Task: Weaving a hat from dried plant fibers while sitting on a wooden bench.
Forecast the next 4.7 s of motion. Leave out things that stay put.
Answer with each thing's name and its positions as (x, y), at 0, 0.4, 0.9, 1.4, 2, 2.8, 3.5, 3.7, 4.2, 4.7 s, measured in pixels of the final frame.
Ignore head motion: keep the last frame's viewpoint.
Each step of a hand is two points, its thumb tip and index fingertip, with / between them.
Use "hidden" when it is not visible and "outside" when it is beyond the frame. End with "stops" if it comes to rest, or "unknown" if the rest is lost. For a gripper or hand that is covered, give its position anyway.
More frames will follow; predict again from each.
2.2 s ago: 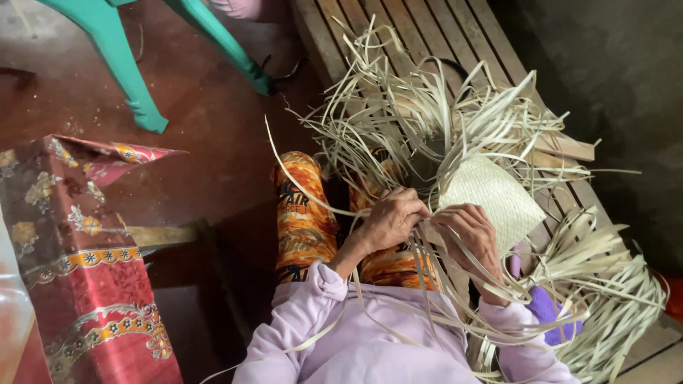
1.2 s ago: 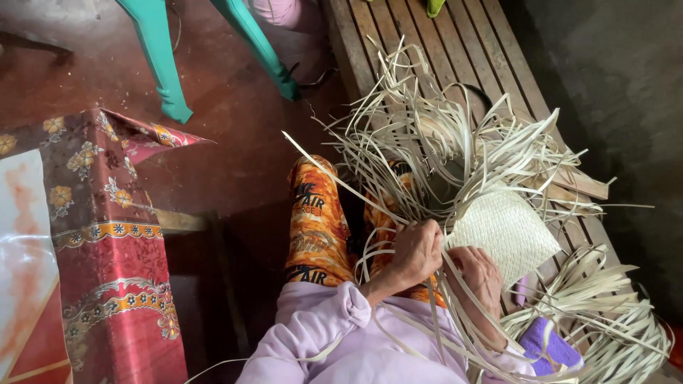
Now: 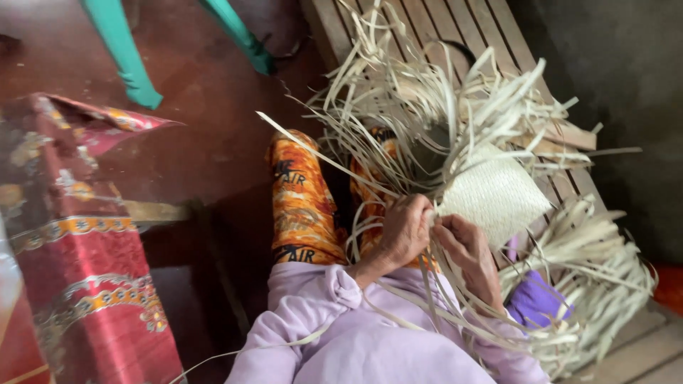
partly woven straw hat: (488, 198) (493, 195) (494, 192) (500, 178) (496, 178) (499, 178) (494, 176) (495, 177) (493, 187) (495, 184)
left hand: (431, 212)/(430, 211) (431, 215)/(431, 214) (432, 212)/(432, 212) (436, 219)/(432, 217) (431, 198)/(442, 195) (442, 206)/(442, 207) (435, 197)/(437, 202) (437, 199)/(435, 205) (441, 201)/(435, 209) (442, 192)/(439, 204)
right hand: (438, 227)/(434, 235) (439, 226)/(444, 226) (440, 233)/(436, 237) (454, 188)/(451, 199) (447, 207)/(445, 206) (453, 195)/(450, 208) (444, 211)/(447, 207) (447, 215)/(447, 206) (512, 214)/(506, 215) (437, 226)/(440, 232)

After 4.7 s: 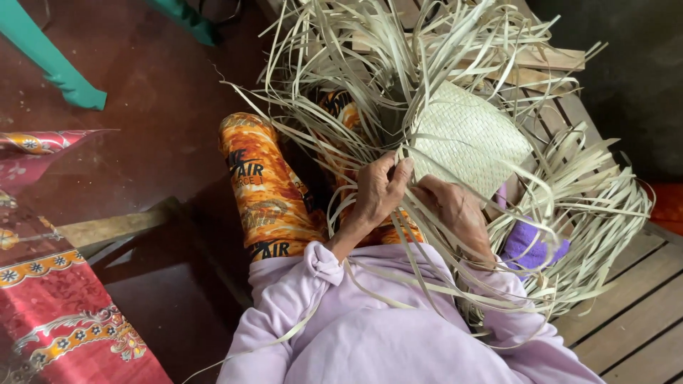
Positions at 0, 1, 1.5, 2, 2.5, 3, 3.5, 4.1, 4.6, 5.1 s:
partly woven straw hat: (465, 139) (467, 136) (465, 139) (468, 141) (472, 125) (470, 128) (460, 138) (463, 130) (473, 141) (495, 170)
left hand: (409, 158)/(408, 171) (320, 44)/(323, 54) (410, 158)/(400, 176) (408, 158)/(405, 174) (416, 154)/(415, 164) (407, 157)/(407, 165) (410, 151)/(398, 169) (392, 167)/(386, 177) (407, 183)/(411, 184) (422, 185)/(424, 188)
right hand: (410, 196)/(414, 201) (418, 194)/(421, 203) (421, 200)/(420, 201) (430, 211)/(427, 212) (421, 154)/(411, 147) (419, 171)/(419, 161) (534, 190)/(533, 191) (413, 176)/(412, 171) (418, 185)/(420, 184) (442, 212)/(438, 210)

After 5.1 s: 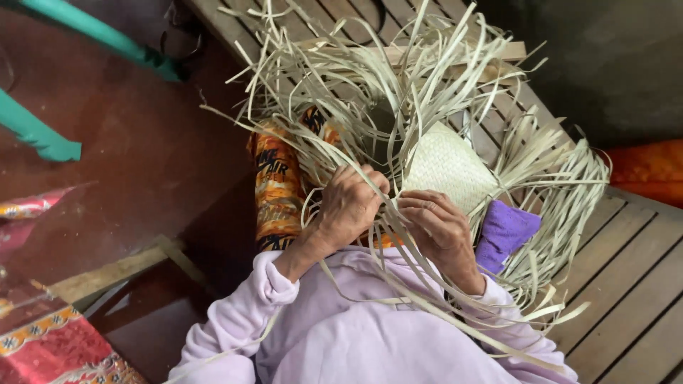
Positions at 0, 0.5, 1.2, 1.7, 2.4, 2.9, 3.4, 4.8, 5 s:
partly woven straw hat: (443, 171) (456, 165) (458, 160) (461, 151) (471, 130) (463, 130) stops
left hand: (385, 192)/(387, 194) (401, 198)/(399, 198) (399, 196)/(399, 194) (407, 192)/(406, 190) (407, 192)/(405, 193) (403, 179)/(409, 181) (406, 176)/(417, 175) (405, 186)/(406, 188) (407, 179)/(412, 183)
right hand: (400, 216)/(397, 214) (454, 203)/(440, 208) (454, 223)/(442, 203) (413, 198)/(415, 198) (448, 157)/(435, 173) (422, 166)/(418, 148) (419, 170)/(423, 168) (449, 155)/(439, 168) (433, 165)/(421, 162)

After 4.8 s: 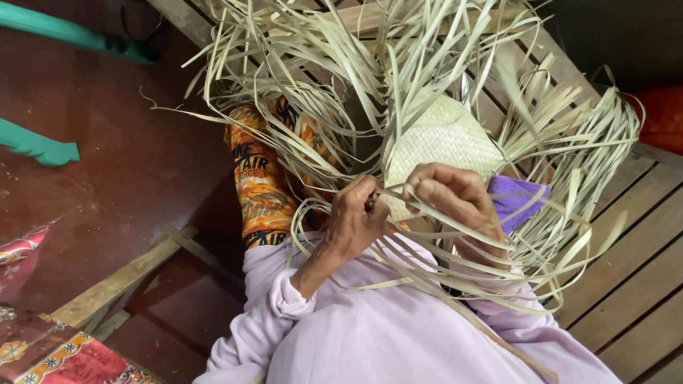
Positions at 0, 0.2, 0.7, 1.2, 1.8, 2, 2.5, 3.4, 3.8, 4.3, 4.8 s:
partly woven straw hat: (438, 141) (439, 142) (439, 144) (440, 143) (441, 149) (443, 142) (437, 152) (408, 166) (404, 167) (407, 166) (410, 165)
left hand: (379, 198)/(379, 202) (378, 194)/(384, 198) (380, 181)/(381, 190) (385, 185)/(382, 192) (388, 174)/(380, 187) (412, 173)/(394, 176) (493, 123)/(474, 102) (467, 135)/(449, 119) (456, 150)/(444, 132) (468, 148)/(452, 130) (469, 153)/(452, 134)
right hand: (412, 184)/(403, 196) (399, 189)/(390, 178) (399, 201)/(403, 203) (420, 192)/(412, 190) (444, 202)/(446, 178) (413, 204)/(425, 175) (422, 207)/(429, 189) (475, 149)/(477, 128) (451, 164)/(475, 135) (449, 169)/(475, 137) (455, 164)/(480, 133)

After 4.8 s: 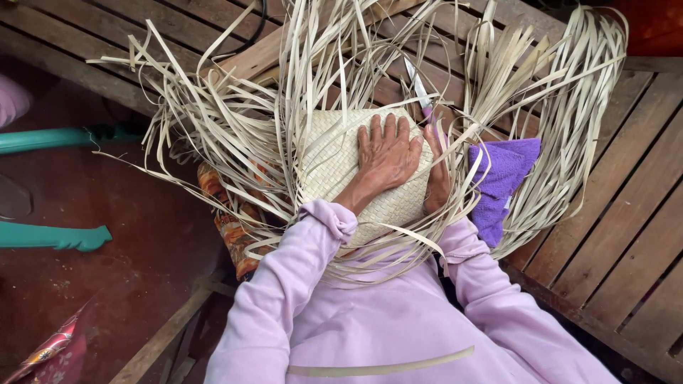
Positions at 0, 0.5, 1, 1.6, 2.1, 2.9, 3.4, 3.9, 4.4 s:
left hand: (420, 142)/(403, 125) (420, 139)/(403, 122) (417, 134)/(403, 119) (414, 127)/(402, 116) (412, 123)/(400, 115) (427, 129)/(408, 119) (429, 126)/(404, 116) (396, 189)/(392, 116) (424, 156)/(427, 117)
right hand: (409, 157)/(422, 119) (436, 182)/(447, 152) (454, 200)/(460, 173) (423, 138)/(424, 111) (426, 131)/(420, 106) (428, 135)/(425, 110) (460, 116)/(432, 97) (399, 157)/(418, 111) (428, 144)/(432, 125)

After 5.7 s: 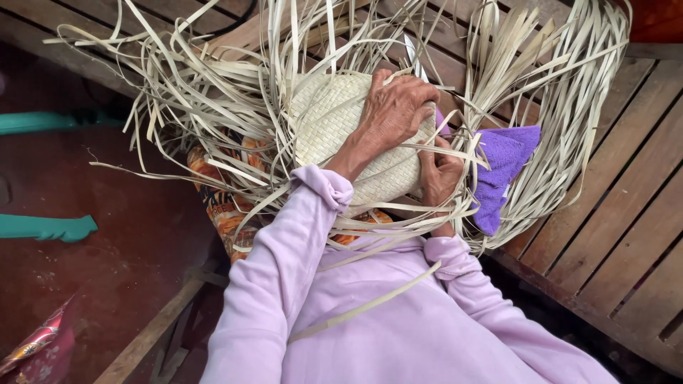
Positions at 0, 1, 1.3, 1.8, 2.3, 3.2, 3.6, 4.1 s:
left hand: (432, 110)/(434, 106) (430, 101)/(428, 96) (430, 100)/(429, 95) (431, 101)/(430, 94) (430, 100)/(430, 94) (455, 151)/(456, 171) (581, 363)/(579, 369) (295, 189)/(287, 182)
right hand: (423, 143)/(423, 134) (423, 175)/(421, 178) (424, 175)/(420, 176) (430, 158)/(428, 157) (427, 150)/(426, 153) (433, 150)/(433, 157) (431, 139)/(431, 142) (414, 146)/(420, 133)

